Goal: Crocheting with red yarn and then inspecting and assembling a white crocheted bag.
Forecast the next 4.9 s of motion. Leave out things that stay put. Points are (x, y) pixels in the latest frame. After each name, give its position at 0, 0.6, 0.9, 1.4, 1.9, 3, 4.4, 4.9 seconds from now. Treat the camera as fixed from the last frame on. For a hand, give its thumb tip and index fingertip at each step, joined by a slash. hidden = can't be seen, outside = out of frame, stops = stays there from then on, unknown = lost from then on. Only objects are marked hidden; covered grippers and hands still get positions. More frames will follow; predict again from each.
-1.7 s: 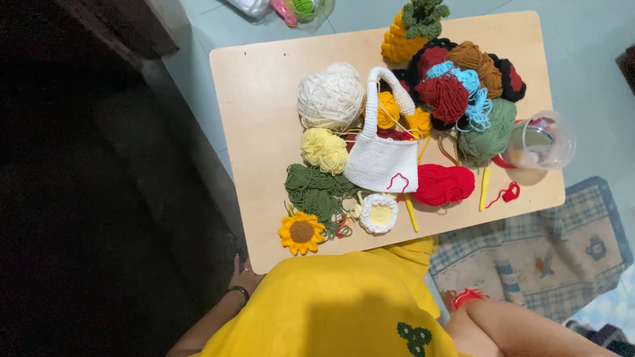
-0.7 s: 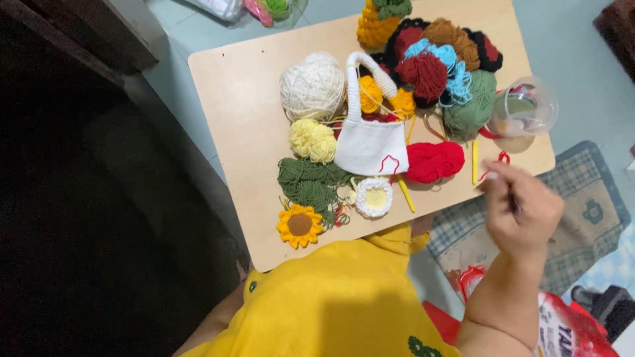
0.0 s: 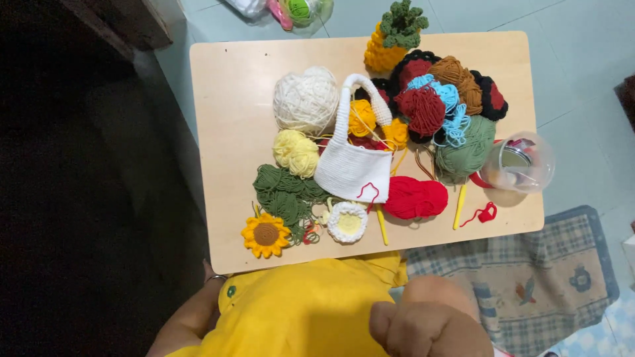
white crocheted bag with swan-neck handle: (354, 171) (354, 171) (354, 171) (354, 171) (355, 172) (411, 202) (362, 156) (384, 149)
purple thread snips: (468, 244) (476, 229) (460, 198) (458, 218) stops
bright red yarn skein: (416, 197) (416, 197) (416, 197) (416, 197) (430, 197) (405, 227) stops
left hand: (255, 263)/(255, 255) (231, 274)/(233, 265) (156, 243)/(156, 256) (265, 193)/(257, 181) (346, 124)/(353, 89) (421, 163)/(454, 108) (452, 92)/(544, 25) unknown
right hand: outside (465, 224)/(474, 221) (452, 203)/(460, 189) (448, 219)/(459, 203) (436, 210)/(440, 183) (485, 169)/(495, 153) (555, 170)/(511, 120) (578, 152)/(608, 124)

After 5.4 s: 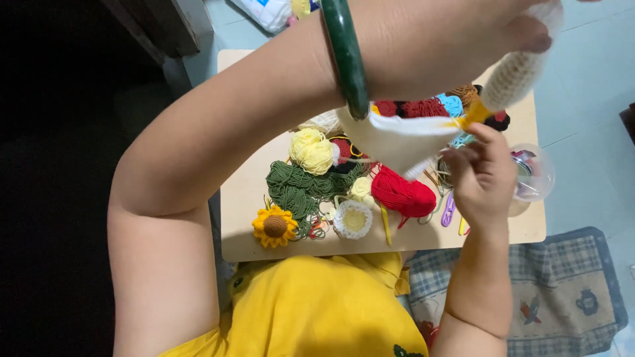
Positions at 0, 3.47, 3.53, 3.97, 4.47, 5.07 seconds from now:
white crocheted bag with swan-neck handle: (405, 139) hidden hidden (380, 180) (380, 199) (386, 213)
right hand: (456, 147)/(463, 131) (375, 145)/(425, 93) (385, 113)/(470, 62) (442, 153)/(430, 149) (438, 197)/(434, 193) (378, 218)/(397, 203)

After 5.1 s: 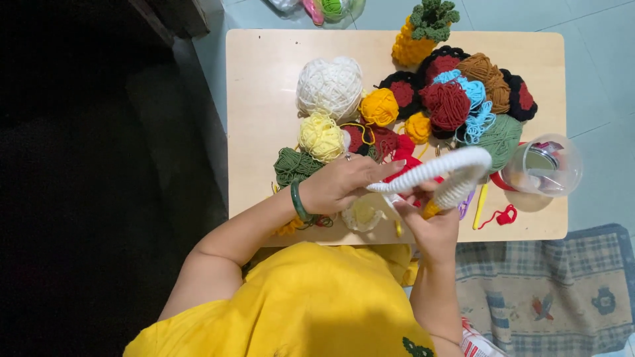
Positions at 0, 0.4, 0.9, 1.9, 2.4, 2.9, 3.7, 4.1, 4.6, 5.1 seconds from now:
white crocheted bag with swan-neck handle: (399, 198) (387, 204) (389, 201) (391, 198) (391, 210) (388, 218) (410, 177) (397, 197) (397, 207) (396, 201)
left hand: (377, 189)/(401, 168) (387, 196)/(398, 149) (377, 189)/(400, 143) (385, 170)/(388, 161) (359, 169)/(381, 154) (357, 156)/(384, 139) (319, 144)/(335, 122) (315, 130)/(343, 114) (344, 146)/(395, 131) (348, 131)/(392, 117)
right hand: (391, 203)/(411, 188) (387, 201)/(393, 195) (399, 189)/(398, 189) (399, 184)/(430, 155) (425, 198)/(463, 155) (411, 218)/(438, 159) (433, 182)/(434, 161) (440, 192)/(416, 166) (452, 216)/(433, 187) (448, 205)/(428, 177)

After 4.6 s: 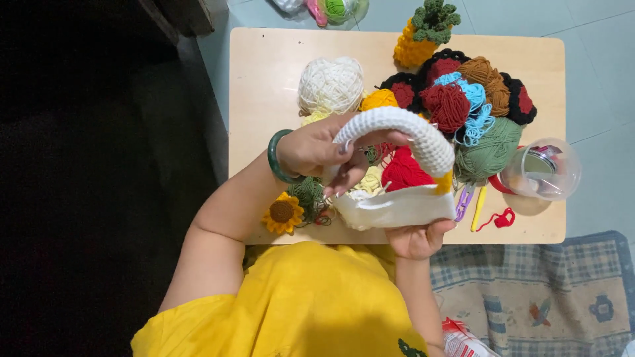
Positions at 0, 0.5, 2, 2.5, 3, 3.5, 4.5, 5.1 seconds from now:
white crocheted bag with swan-neck handle: (399, 206) (397, 201) (353, 225) (357, 236) (399, 231) (396, 222) (381, 185) (386, 204)
left hand: (348, 143)/(399, 129) (351, 129)/(395, 116) (342, 193)/(358, 148) (351, 196)/(370, 156) (372, 226)/(397, 186) (376, 205)/(389, 186) (360, 206)/(362, 162) (359, 227)/(366, 157)
right hand: (453, 218)/(434, 188) (449, 207)/(430, 179) (397, 200)/(396, 177) (417, 207)/(405, 185) (477, 209)/(473, 184) (482, 203)/(477, 180) (504, 188)/(514, 156) (558, 188)/(553, 168)

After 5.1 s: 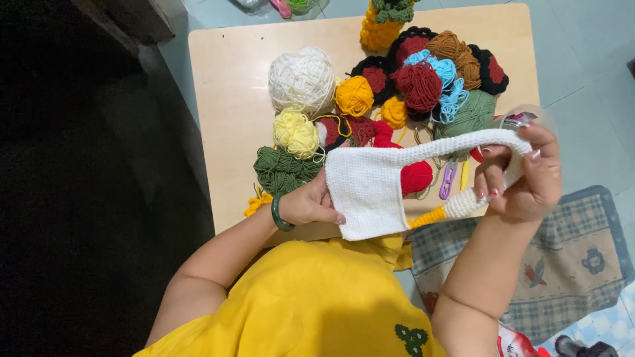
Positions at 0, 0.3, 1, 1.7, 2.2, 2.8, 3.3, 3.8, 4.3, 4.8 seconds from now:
white crocheted bag with swan-neck handle: (367, 192) (372, 191) (364, 147) (349, 165) (354, 169) (358, 168) (367, 166) (373, 175) (365, 165) (365, 180)
left hand: (344, 219)/(342, 147) (351, 217)/(362, 174) (329, 139)/(376, 158) (327, 181)/(355, 157) (335, 213)/(361, 172) (336, 199)/(356, 158) (338, 180)/(356, 144) (353, 176)/(370, 146) (356, 169)/(338, 123) (359, 163)/(356, 162)
right hand: (531, 154)/(524, 136) (532, 164)/(517, 122) (340, 261)/(309, 248) (472, 187)/(470, 175) (487, 183)/(496, 129) (499, 180)/(492, 130) (458, 166)/(461, 148) (407, 181)/(398, 174) (383, 176)/(389, 170) (385, 175)/(391, 164)

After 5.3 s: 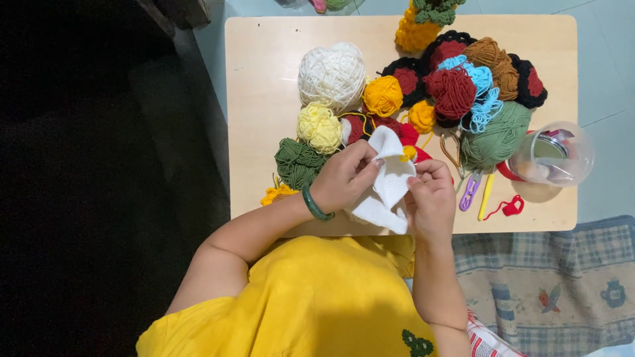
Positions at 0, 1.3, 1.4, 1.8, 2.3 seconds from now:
white crocheted bag with swan-neck handle: (387, 180) (422, 146) stops
left hand: (378, 163)/(376, 164) (393, 173)/(394, 165) (393, 172)/(394, 166) (396, 174)/(391, 169) (382, 176)/(379, 170)
right hand: (410, 180)/(420, 171) (400, 184)/(414, 168) (400, 186)/(416, 169) (401, 186)/(417, 167) (429, 185)/(432, 168)

